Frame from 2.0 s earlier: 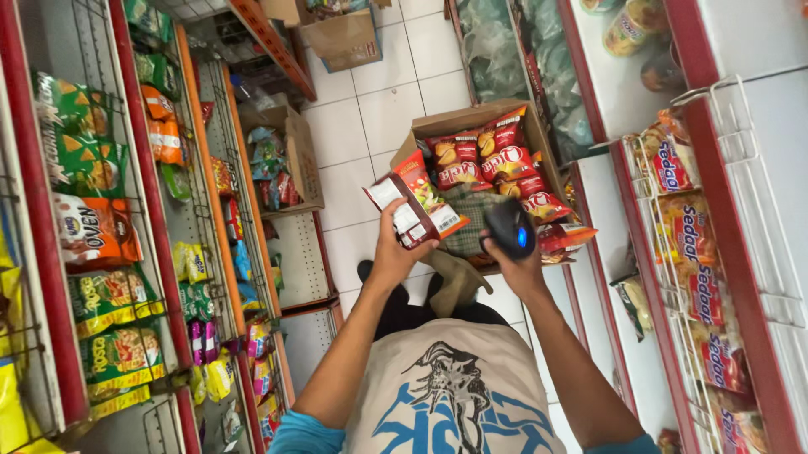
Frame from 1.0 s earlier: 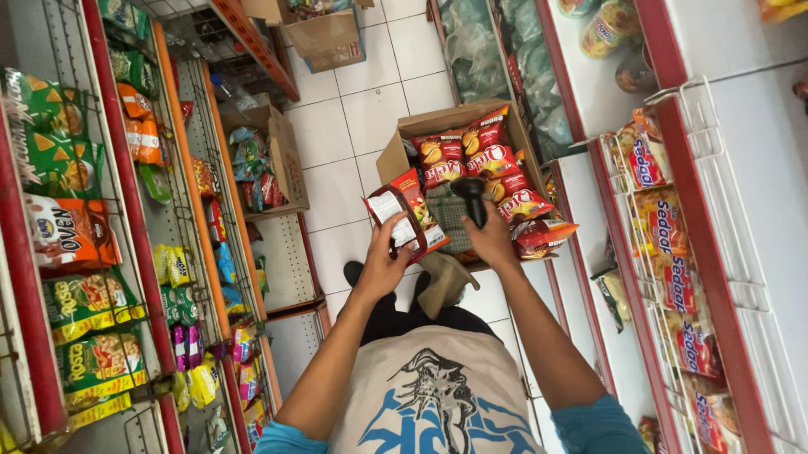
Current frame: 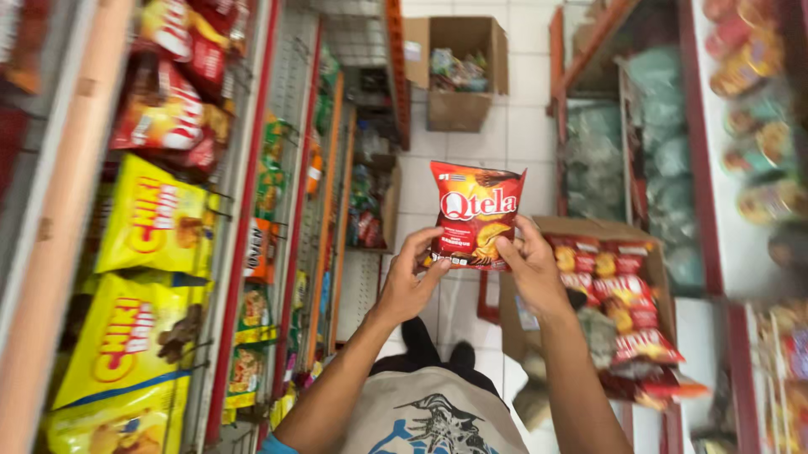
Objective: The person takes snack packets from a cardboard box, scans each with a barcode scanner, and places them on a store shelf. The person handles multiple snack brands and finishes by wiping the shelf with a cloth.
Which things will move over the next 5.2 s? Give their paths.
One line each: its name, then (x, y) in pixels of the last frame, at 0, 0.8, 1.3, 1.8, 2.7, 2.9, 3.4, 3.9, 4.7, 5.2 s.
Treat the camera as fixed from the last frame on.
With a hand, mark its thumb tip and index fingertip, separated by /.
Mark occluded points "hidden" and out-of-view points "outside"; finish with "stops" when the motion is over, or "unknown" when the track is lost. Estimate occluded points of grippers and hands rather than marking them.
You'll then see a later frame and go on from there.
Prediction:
red Qtela chips packet: (476, 216) (130, 48) outside outside outside hidden hidden hidden hidden hidden
red Qtela chips packet: (622, 275) (622, 275) (622, 275) (622, 275) (622, 275) (622, 275) (622, 275) outside outside outside
left hand: (446, 263)/(440, 231) (222, 172)/(185, 168) outside outside (147, 286)/(118, 289) (351, 393)/(347, 394) (573, 411)/(575, 421) (562, 421)/outside (555, 439)/outside (544, 419)/outside
right hand: (496, 238)/(497, 210) (291, 97)/(280, 40) outside outside (140, 226)/(108, 231) (324, 377)/(317, 394) (513, 380)/(508, 386) (515, 381)/(507, 389) (531, 412)/(523, 417) (553, 415)/(537, 430)

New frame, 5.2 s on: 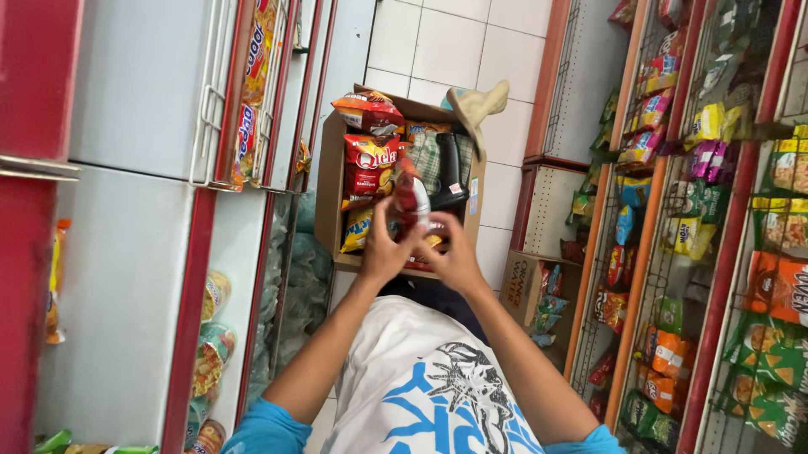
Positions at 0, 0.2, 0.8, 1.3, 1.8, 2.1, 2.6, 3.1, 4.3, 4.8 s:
red Qtela chips packet: (409, 202) (403, 200) (398, 204) (390, 177) (386, 188) (353, 188) (353, 183) (362, 190) (667, 330) outside
black handheld barcode scanner: (448, 173) (448, 173) (460, 197) (448, 255) (443, 266) (442, 251) (427, 255) (415, 258) stops
green checkered cloth: (427, 159) (427, 159) (427, 159) (427, 159) (427, 159) (427, 159) (427, 159) (432, 116) outside hidden
left hand: (421, 229)/(391, 198) (408, 228)/(374, 195) (394, 218)/(378, 194) (399, 204)/(373, 172) (398, 218)/(373, 186) (365, 212)/(333, 187) (364, 209)/(333, 184) (369, 214)/(346, 185) (595, 333)/(613, 254) outside
right hand: (419, 241)/(429, 220) (430, 229)/(429, 213) (457, 234)/(454, 204) (450, 258)/(455, 251) (448, 259)/(451, 263) (446, 235)/(445, 243) (395, 220)/(403, 225) (423, 191)/(428, 178) (690, 358)/(722, 333) outside

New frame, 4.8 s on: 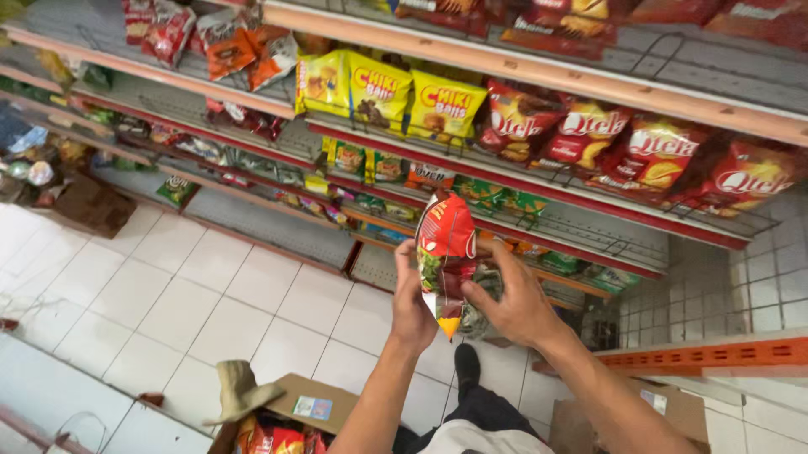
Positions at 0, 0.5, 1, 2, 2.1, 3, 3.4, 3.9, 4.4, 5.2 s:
red Qtela chips packet: (446, 261) (627, 176) (724, 36) outside outside hidden hidden hidden hidden hidden
red Qtela chips packet: outside outside outside outside outside outside (258, 418) (263, 420) (203, 400) (222, 438)
green checkered cloth: (482, 303) (646, 253) (751, 161) outside outside (311, 365) (280, 395) (281, 381) (225, 404) (281, 396)
left hand: (426, 272)/(418, 235) (575, 247)/(561, 182) (647, 105)/(640, 75) (743, 8)/(707, 7) (727, 18)/(699, 15) (302, 377)/(296, 369) (255, 426)/(244, 425) (278, 422)/(248, 421) (231, 409)/(227, 410) (217, 447)/(227, 439)
right hand: (471, 285)/(479, 248) (624, 225)/(675, 209) (734, 135)/(793, 103) (774, 9)/(791, 6) (761, 16)/(782, 1) (334, 355)/(318, 348) (310, 392)/(301, 382) (303, 373)/(297, 360) (281, 407)/(243, 392) (315, 387)/(289, 376)

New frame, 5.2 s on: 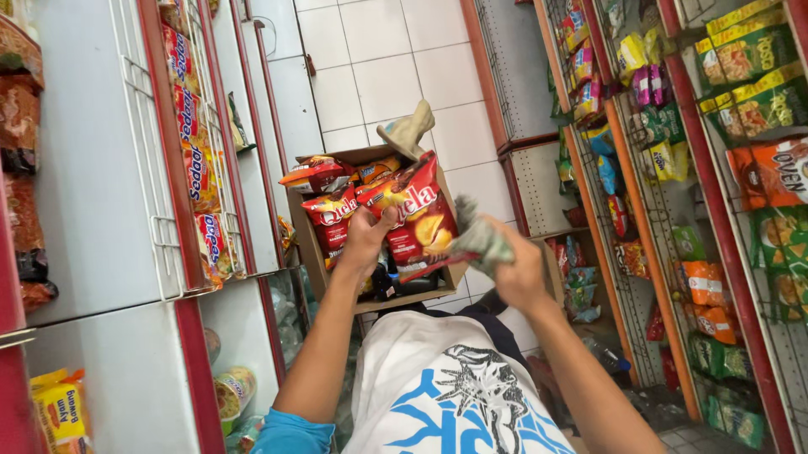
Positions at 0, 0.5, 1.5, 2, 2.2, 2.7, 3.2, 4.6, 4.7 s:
red Qtela chips packet: (414, 219) (407, 209) (393, 216) (380, 197) (369, 200) (367, 197) (357, 192) (400, 202) (426, 201)
black handheld barcode scanner: (407, 286) (407, 286) (407, 286) (407, 286) (417, 238) (414, 235) (425, 233) (429, 276) (429, 276)
green checkered cloth: (478, 240) (414, 262) (459, 194) stops
left hand: (394, 210)/(398, 206) (412, 228)/(431, 218) (367, 196)/(394, 195) (388, 222)/(382, 199) (378, 226)/(373, 204) (379, 228)/(370, 206) (361, 208)/(349, 189) (403, 229)/(402, 208) (426, 230)/(417, 203)
right hand: (493, 250)/(484, 220) (445, 293)/(404, 262) (413, 228)/(410, 220) (438, 207)/(434, 210) (430, 247)/(436, 229) (431, 243)/(436, 232) (437, 248)/(433, 237) (451, 238)/(452, 226) (469, 234)/(470, 221)

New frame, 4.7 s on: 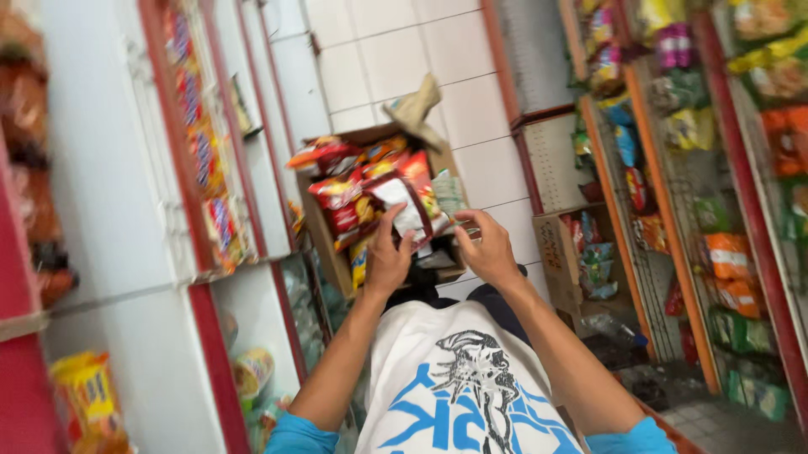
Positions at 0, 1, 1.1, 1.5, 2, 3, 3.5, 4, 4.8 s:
red Qtela chips packet: (409, 202) outside outside hidden hidden hidden hidden hidden hidden
red Qtela chips packet: (342, 207) (342, 207) (342, 207) (342, 207) (342, 207) (342, 207) (342, 207) (342, 207) (385, 157)
left hand: (412, 231)/(401, 205) outside outside unknown
right hand: (456, 232)/(456, 219) outside outside unknown

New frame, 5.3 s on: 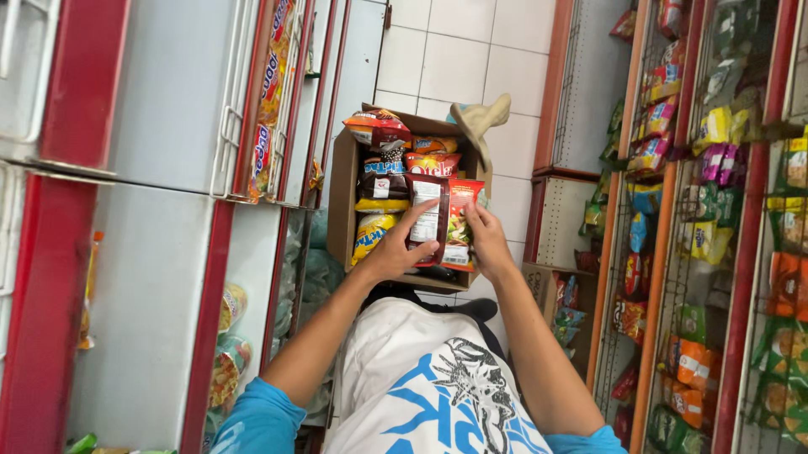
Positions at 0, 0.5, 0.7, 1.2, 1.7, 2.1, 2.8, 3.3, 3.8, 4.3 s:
red Qtela chips packet: (443, 223) (412, 209) (410, 210) (452, 191) (453, 203) (472, 222) (380, 199) (377, 194) (356, 187) (407, 189)
black handheld barcode scanner: (439, 258) (439, 258) (439, 258) (439, 258) (439, 258) (439, 258) (439, 258) (425, 232) (436, 228) (471, 259)
green checkered cloth: (449, 217) (463, 209) (459, 208) (454, 208) (462, 225) (510, 222) (468, 208) (469, 216) stops
left hand: (436, 247)/(436, 201) (413, 233)/(401, 190) (412, 235)/(399, 190) (437, 234)/(437, 188) (435, 251)/(412, 172) (431, 230)/(439, 191) (384, 213)/(350, 186) (392, 223)/(355, 185) (378, 210)/(330, 188) (418, 216)/(382, 178)
right hand: (469, 205)/(454, 206) (466, 220)/(481, 202) (462, 231)/(468, 209) (424, 245)/(431, 212) (438, 252)/(431, 226) (507, 216)/(496, 202) (446, 244)/(444, 232) (430, 249)/(442, 224) (452, 226)/(444, 242) (442, 284)/(459, 251)

